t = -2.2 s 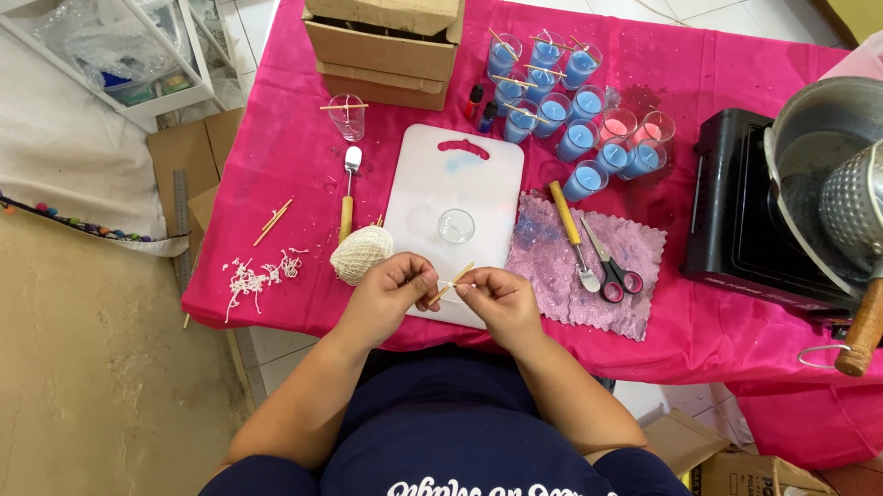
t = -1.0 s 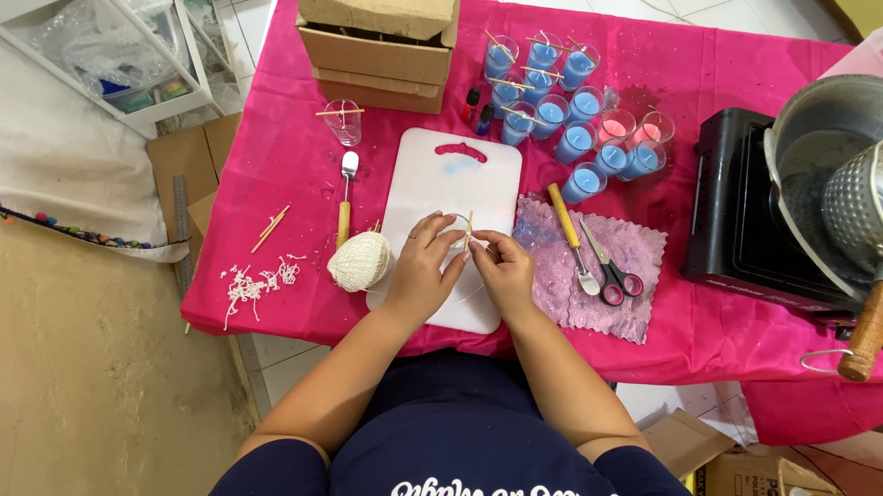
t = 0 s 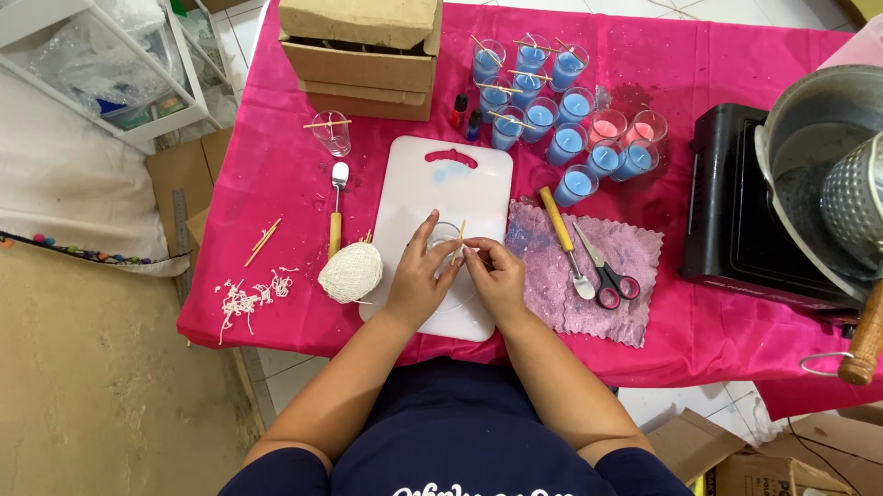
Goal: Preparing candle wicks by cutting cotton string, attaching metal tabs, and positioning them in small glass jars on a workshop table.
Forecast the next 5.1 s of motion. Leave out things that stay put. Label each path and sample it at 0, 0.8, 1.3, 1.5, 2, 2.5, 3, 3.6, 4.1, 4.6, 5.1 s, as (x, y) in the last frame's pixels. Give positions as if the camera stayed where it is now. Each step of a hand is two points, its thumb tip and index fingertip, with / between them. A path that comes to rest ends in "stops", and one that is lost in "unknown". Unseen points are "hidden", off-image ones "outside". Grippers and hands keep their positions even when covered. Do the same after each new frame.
wooden stick with white cotton wick: (459, 241) (445, 235) (434, 232) (435, 232) (438, 236) (443, 235) (455, 239) (458, 288) (453, 296) (446, 295) (445, 294)
left hand: (458, 258)/(460, 243) (447, 251)/(445, 236) (435, 244)/(431, 229) (435, 246)/(432, 231) (438, 249)/(435, 236) (446, 250)/(443, 238) (454, 267)/(452, 243) (460, 284)/(458, 280) (452, 295)/(454, 298) stops
right hand: (462, 250)/(462, 242) (473, 254)/(473, 247) (474, 260)/(476, 256) (475, 265)/(477, 256) (475, 262)/(478, 258) (484, 255)/(484, 252) (482, 256)/(484, 252) (463, 282)/(468, 281) (459, 286)/(460, 286) (521, 265)/(519, 253) (611, 298)/(615, 281)

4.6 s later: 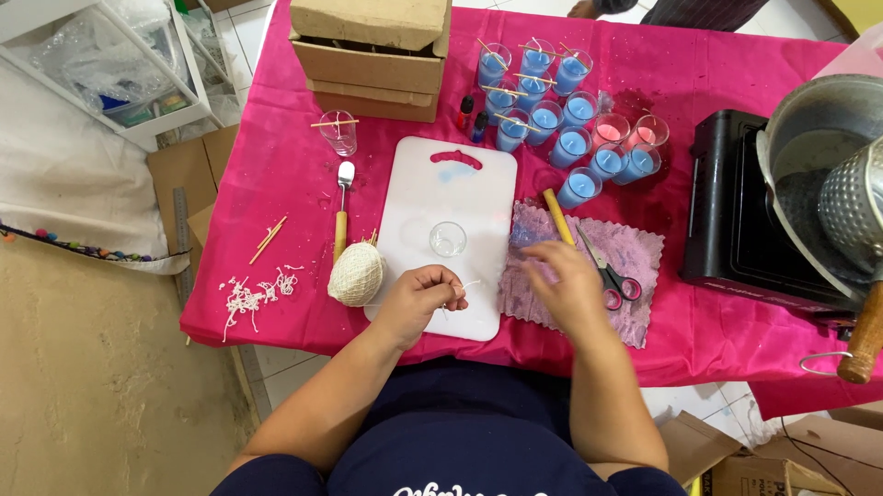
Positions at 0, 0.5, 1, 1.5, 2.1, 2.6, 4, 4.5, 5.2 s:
wooden stick with white cotton wick: (453, 292) (452, 291) (446, 287) (450, 282) (456, 289) (456, 289) (481, 308) (475, 304) (470, 274)
black and pink handled scissors: (608, 273) (604, 272) (598, 260) (513, 319) (498, 315) (497, 313) (569, 262) stops
left hand: (460, 292)/(463, 293) (458, 288)/(461, 289) (453, 281)/(456, 283) (454, 280)/(455, 282) (462, 289)/(464, 289) (463, 289)/(462, 293) (458, 268)/(461, 274) (454, 267)/(459, 273) (483, 283)/(484, 265)
right hand: (526, 263)/(525, 251) (613, 298)/(617, 281) (597, 287)/(606, 265) (523, 369)/(511, 329) (505, 362)/(498, 321) (504, 355)/(501, 316) (502, 310)/(498, 292) (494, 295)/(492, 292) (492, 270)/(489, 271)

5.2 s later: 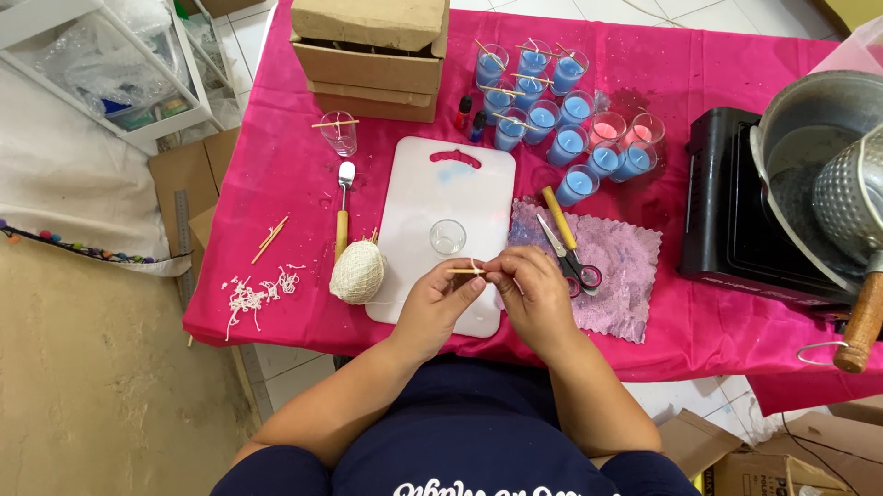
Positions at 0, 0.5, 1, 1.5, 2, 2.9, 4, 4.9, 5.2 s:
wooden stick with white cotton wick: (469, 271) (462, 273) (465, 263) (444, 231) (444, 237) (443, 234) (443, 234) (434, 179) (426, 158)
small clear glass jar: (447, 237) (447, 237) (447, 237) (447, 237) (447, 237) (447, 237) (447, 237) (431, 184) (423, 165)
left hand: (482, 281)/(483, 263) (478, 282)/(475, 274) (475, 287)/(463, 281) (447, 276)/(412, 228) (453, 282)/(420, 232) (455, 283)/(420, 232) (452, 285)/(414, 231) (427, 240)/(416, 205) (423, 218)/(409, 182)
right hand: (491, 268)/(488, 269) (486, 264)/(484, 265) (488, 250)/(487, 255) (463, 230)/(462, 230) (461, 241)/(462, 237) (462, 239)/(460, 234) (465, 233)/(471, 219) (437, 209)/(466, 152) (429, 189)/(458, 133)

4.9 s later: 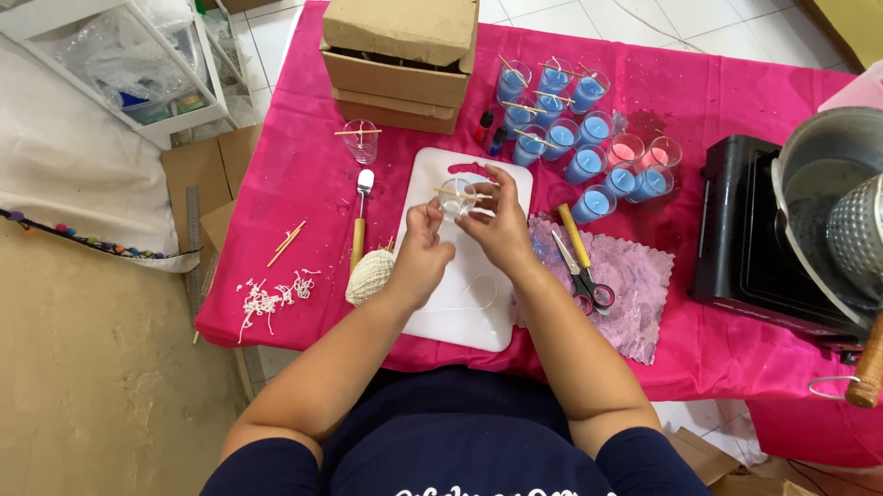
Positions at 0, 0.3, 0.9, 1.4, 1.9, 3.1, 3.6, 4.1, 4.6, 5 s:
wooden stick with white cotton wick: (462, 194) (454, 173) (449, 173) stops
small clear glass jar: (457, 198) (448, 179) (442, 179) (443, 172) stops
small clear glass jar with stick and wick: (360, 142) (360, 142) (360, 142) (360, 142) (364, 143) (474, 199) (498, 194) stops
left hand: (447, 252)/(439, 217) (442, 230)/(431, 193) (441, 227)/(428, 189) (413, 218)/(397, 178) (380, 160)/(343, 119) (486, 224)/(473, 155) (489, 211)/(501, 157) (487, 210)/(498, 164) (482, 202)/(494, 160) (425, 110)/(410, 79)
right hand: (458, 222)/(490, 167) (450, 201)/(481, 147) (450, 203)/(474, 151) (491, 187)/(499, 134) (417, 217)/(404, 203) (469, 227)/(488, 176) (485, 217)/(505, 177) (484, 217)/(503, 180) (513, 223)/(511, 171) (516, 161)/(507, 119)

